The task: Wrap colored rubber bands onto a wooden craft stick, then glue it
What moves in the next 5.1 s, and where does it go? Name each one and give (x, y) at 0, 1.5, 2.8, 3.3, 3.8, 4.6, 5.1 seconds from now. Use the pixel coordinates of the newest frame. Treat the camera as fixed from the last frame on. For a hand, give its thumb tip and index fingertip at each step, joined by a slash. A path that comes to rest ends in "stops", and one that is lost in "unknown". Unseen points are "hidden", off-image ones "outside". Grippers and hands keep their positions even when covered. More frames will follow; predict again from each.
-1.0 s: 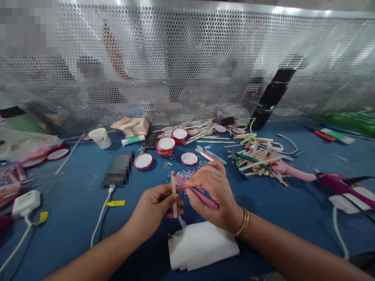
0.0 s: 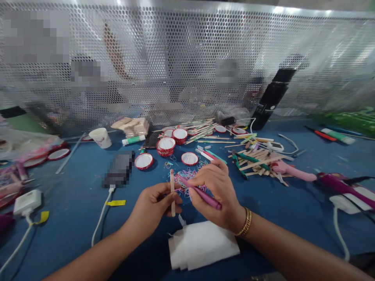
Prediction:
left hand: (182, 194)/(180, 201) (185, 193)/(185, 192) (185, 194)/(184, 195) (185, 194)/(184, 195) (185, 196)/(183, 196) (186, 196)/(184, 195) (186, 195)/(183, 198)

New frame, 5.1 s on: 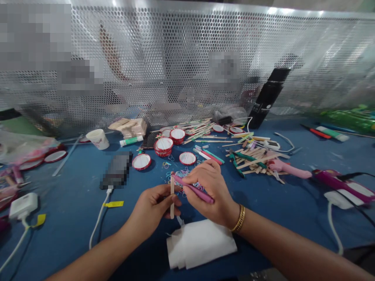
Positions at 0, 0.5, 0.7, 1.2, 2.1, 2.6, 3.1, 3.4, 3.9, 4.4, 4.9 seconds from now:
pink pen-shaped tool: (194, 190) (194, 188) (195, 185) (194, 189) (201, 182) (199, 180) (200, 174) (199, 177) stops
right hand: (186, 186)/(184, 186) (186, 185)/(185, 186) (187, 183)/(186, 183) (186, 184)/(186, 185) (194, 179)/(190, 177) (192, 177)/(189, 179) (195, 171)/(193, 174) (193, 173)/(191, 177) stops

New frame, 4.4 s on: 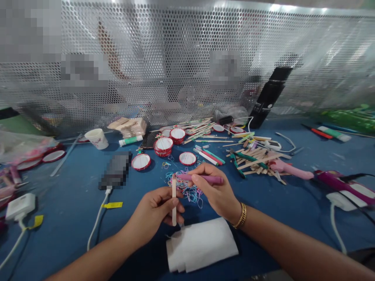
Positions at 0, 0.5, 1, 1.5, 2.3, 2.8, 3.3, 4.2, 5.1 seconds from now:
wooden craft stick: (174, 201) (174, 200) (173, 200) (173, 200) (172, 199) (173, 200) (172, 197) (170, 186) (166, 186)
left hand: (184, 197)/(182, 199) (184, 199)/(181, 203) (183, 198)/(181, 203) (183, 198)/(180, 202) (183, 199)/(180, 202) (183, 198)/(180, 202) (182, 195)/(179, 200) (174, 189)/(173, 199) (167, 183)/(177, 190)

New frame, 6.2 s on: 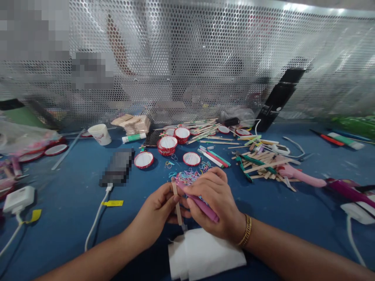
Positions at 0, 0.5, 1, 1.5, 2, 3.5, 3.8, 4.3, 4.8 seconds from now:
left hand: (187, 192)/(185, 195) (189, 195)/(187, 197) (189, 194)/(186, 197) (191, 196)/(187, 200) (189, 194)/(184, 200) stops
right hand: (191, 200)/(186, 196) (190, 201)/(186, 198) (191, 198)/(185, 197) (190, 198)/(188, 198) (191, 194)/(189, 194) (187, 196)/(187, 197) (186, 194)/(185, 197) (190, 194)/(189, 197) (189, 194)/(189, 196)

